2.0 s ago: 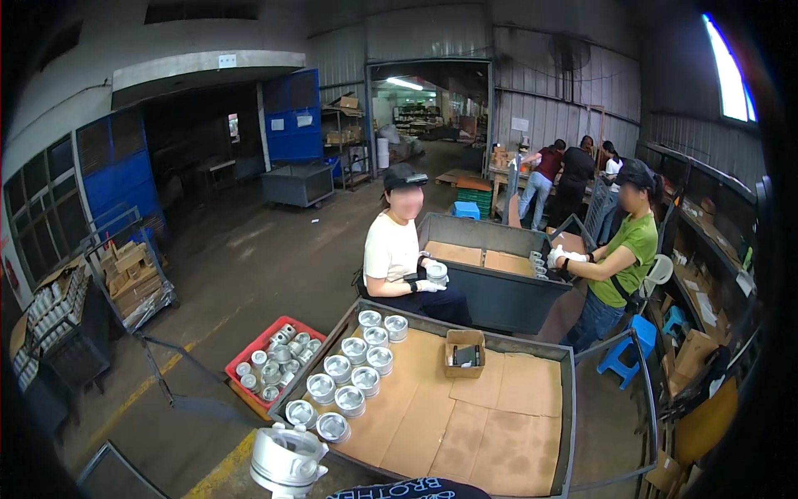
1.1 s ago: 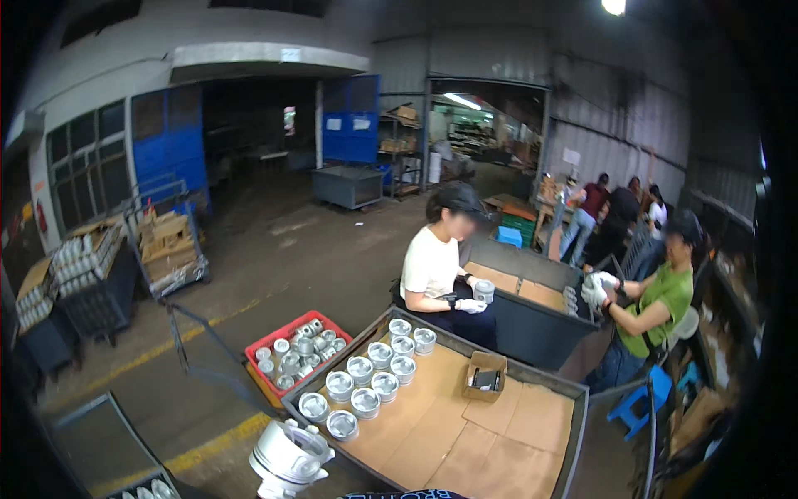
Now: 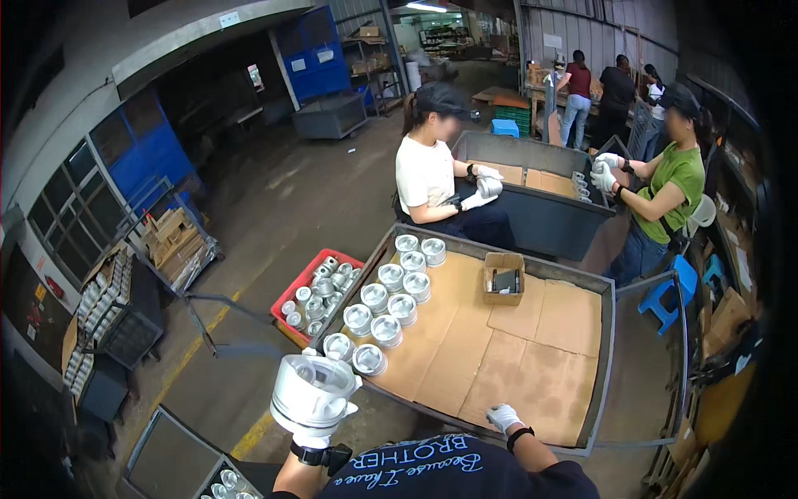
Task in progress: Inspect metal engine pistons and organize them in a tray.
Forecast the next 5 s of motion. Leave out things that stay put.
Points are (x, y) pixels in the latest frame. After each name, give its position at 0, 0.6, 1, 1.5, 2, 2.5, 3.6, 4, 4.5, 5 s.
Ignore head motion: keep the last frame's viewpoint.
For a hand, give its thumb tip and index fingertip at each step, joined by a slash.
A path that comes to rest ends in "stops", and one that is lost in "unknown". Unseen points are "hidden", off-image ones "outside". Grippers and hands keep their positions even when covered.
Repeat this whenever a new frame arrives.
silver metal piston: (312, 393) (324, 355) (335, 370) (365, 393) (389, 406) (401, 398) (346, 383) (430, 377) (514, 328) (528, 345)
left hand: (349, 406)/(310, 359) (337, 367)/(322, 317) (370, 375)/(315, 325) (357, 369)/(352, 325) (402, 400)/(389, 356) (377, 409)/(398, 354) (281, 388)/(353, 353) (303, 379)/(356, 354) (289, 361)/(324, 357) (339, 374)/(349, 373)
right hand: (485, 412)/(488, 418) (410, 379)/(412, 343) (376, 407)/(396, 336) (416, 411)/(383, 365) (423, 420)/(432, 348) (439, 420)/(441, 353) (437, 367)/(407, 377) (528, 353)/(487, 356) (523, 311)/(516, 301) (551, 331)/(539, 335)

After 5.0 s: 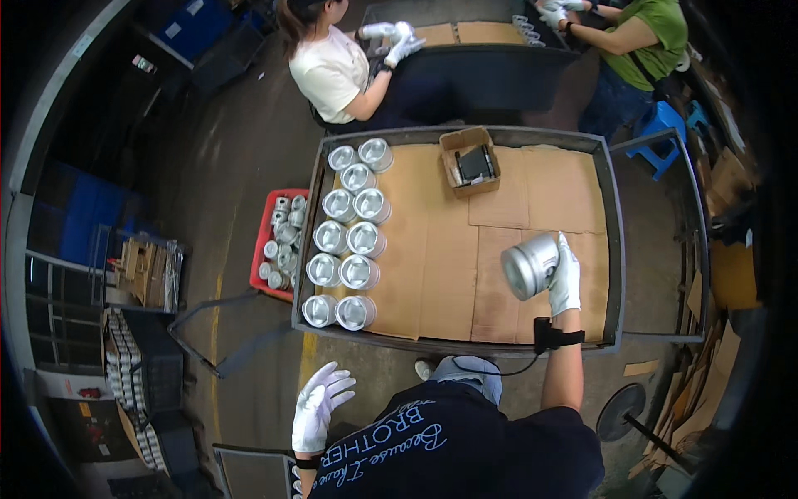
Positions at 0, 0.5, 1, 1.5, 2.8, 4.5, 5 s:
silver metal piston: (532, 266) (531, 198) stops
silver metal piston: (355, 312) (355, 312) (355, 312) (372, 302) (404, 319) (301, 360) (290, 392)
left hand: (319, 388)/(333, 367) (345, 410)/(344, 396) (326, 409)/(327, 392) (273, 415)/(274, 399) (359, 377)/(354, 331) (298, 407)/(265, 379) (289, 375)/(316, 353)
right hand: (556, 234)/(541, 238) (522, 216)/(528, 203) (385, 310)/(385, 302) (365, 311)/(367, 303) (424, 261)/(383, 276) (293, 302)/(277, 315) (280, 361)/(288, 370)

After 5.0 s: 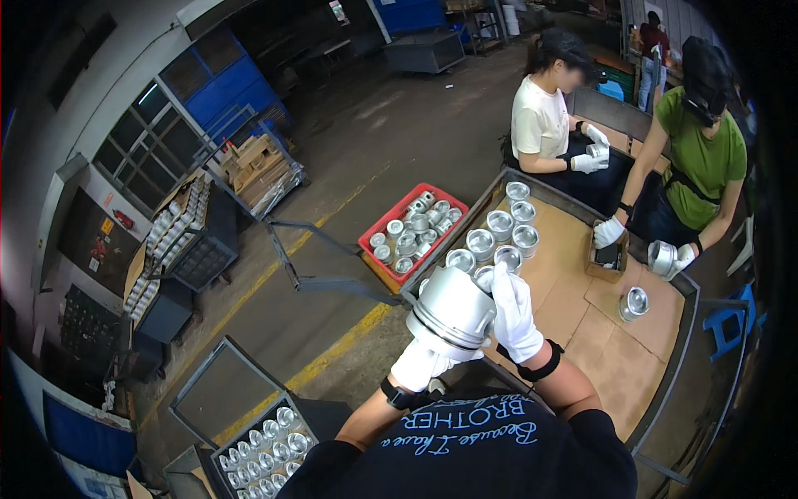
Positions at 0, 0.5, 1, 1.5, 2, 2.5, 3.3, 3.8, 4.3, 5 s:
silver metal piston: (451, 314) (427, 307) (420, 317) (453, 320) (471, 332) (429, 315) (428, 303) (435, 305) (490, 293) (511, 296)
left hand: (433, 309)/(470, 303) (410, 317)/(413, 289) (407, 323)/(383, 288) (447, 344)/(411, 304) (437, 305)/(445, 280) (444, 307)/(440, 277) (455, 297)/(446, 263) (452, 297)/(442, 260) (482, 290)/(493, 261) (459, 267)/(518, 250)
right hand: (493, 274)/(476, 291) (481, 296)/(477, 280) (450, 346)/(468, 283) (454, 385)/(460, 301) (524, 347)/(468, 308) (457, 354)/(482, 292) (459, 337)/(463, 305) (461, 362)/(474, 330) (489, 321)/(516, 264) (508, 337)/(559, 257)

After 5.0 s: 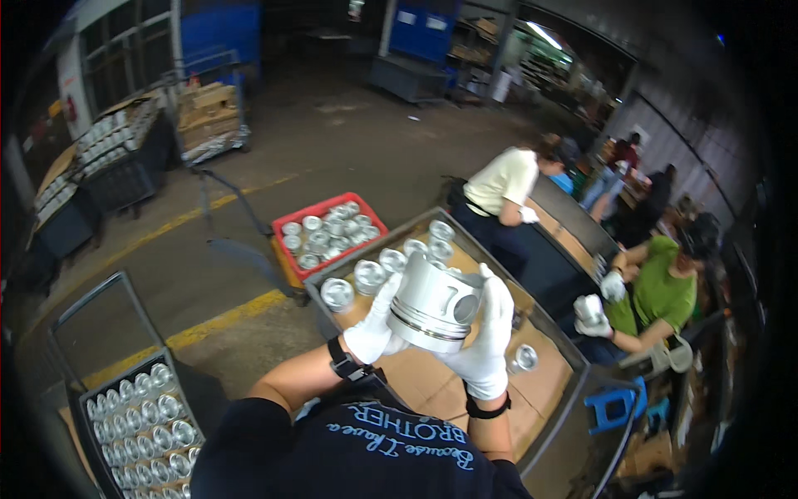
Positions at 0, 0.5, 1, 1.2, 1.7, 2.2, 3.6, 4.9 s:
silver metal piston: (435, 304) (298, 283) (285, 289) (293, 284) (311, 284) (313, 295) (354, 283) (374, 288)
left hand: (394, 266)/(447, 271) (250, 271)/(295, 249) (241, 273)/(287, 257) (248, 265)/(297, 252) (277, 264)/(306, 249) (280, 278)/(305, 253) (317, 253)/(362, 260) (386, 298)/(397, 290)
right hand: (424, 340)/(491, 280) (381, 305)/(377, 302) (317, 318)/(328, 314) (322, 312)/(335, 308) (332, 320)/(352, 314) (338, 327)/(358, 319) (364, 321)/(377, 278) (389, 297)/(402, 284)

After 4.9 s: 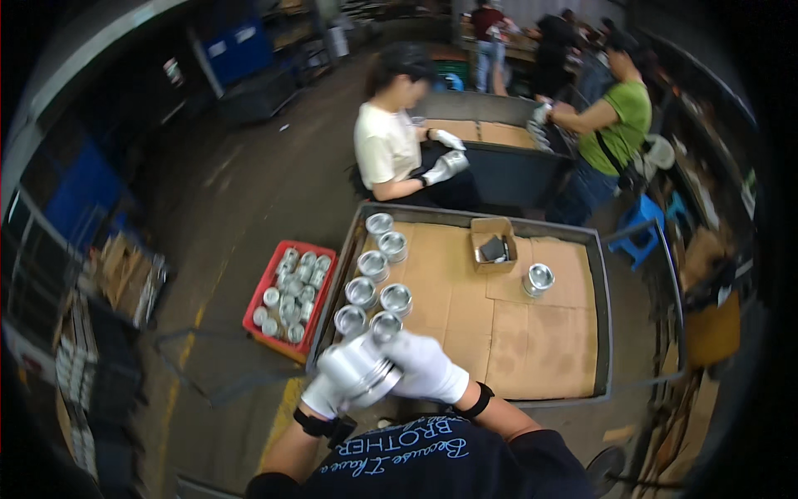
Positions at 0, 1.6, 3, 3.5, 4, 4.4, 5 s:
silver metal piston: (360, 369) (371, 375) (268, 374) (243, 366) (254, 410) (250, 460) (269, 449)
small open cardboard box: (493, 246) (472, 307) (483, 293) stops
black marker pen: hidden hidden (331, 406) (357, 408) (362, 434) (320, 466) (332, 477)
left hand: (378, 364)/(382, 345) (393, 339)/(411, 355) (267, 367)/(292, 362) (236, 365)/(254, 351) (272, 389)/(266, 395) (246, 448)/(255, 436) (268, 431)/(269, 425)
right hand: (379, 372)/(381, 354) (481, 303)/(480, 306) (336, 419)/(350, 409) (360, 419)/(368, 412) (387, 438)/(375, 425) (353, 467)/(329, 470) (368, 476)/(345, 481)

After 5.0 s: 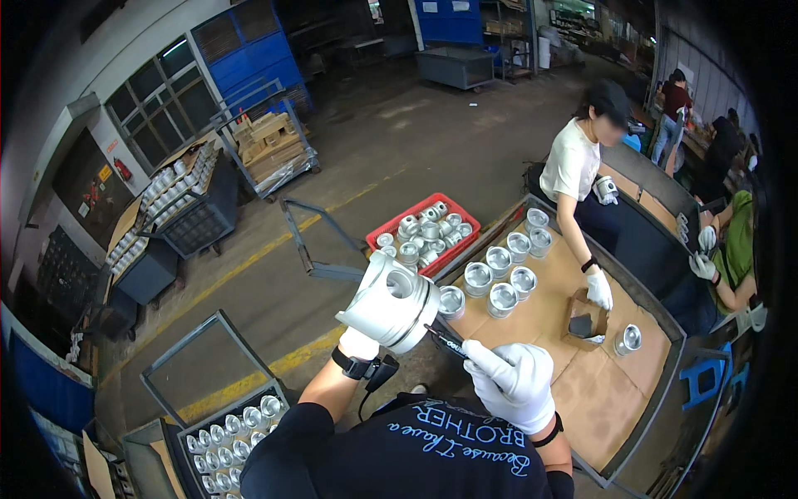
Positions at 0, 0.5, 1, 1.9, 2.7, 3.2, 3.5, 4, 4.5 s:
silver metal piston: (390, 306) (390, 297) (397, 271) hidden hidden hidden hidden hidden hidden
black marker pen: (451, 343) (504, 324) (490, 296) (473, 269) (487, 290) (473, 297) (476, 290) (590, 310) hidden
black marker cap: hidden hidden hidden hidden (462, 256) (462, 283) (464, 276) hidden hidden
left hand: (406, 288)/(407, 286) (399, 298)/(404, 302) (390, 275)/(399, 279) (429, 215)/(436, 217) (452, 217)/(465, 220) (451, 239)/(464, 249) (463, 248)/(474, 251) (385, 254)/(392, 256) (397, 276)/(402, 277)
right hand: (473, 364)/(469, 346) (515, 340)/(517, 323) (493, 304)/(495, 295) (472, 278)/(481, 273) (489, 306)/(497, 294) (474, 308)/(482, 294) (486, 300)/(480, 300) (587, 308)/(591, 320) (485, 309)/(488, 315)

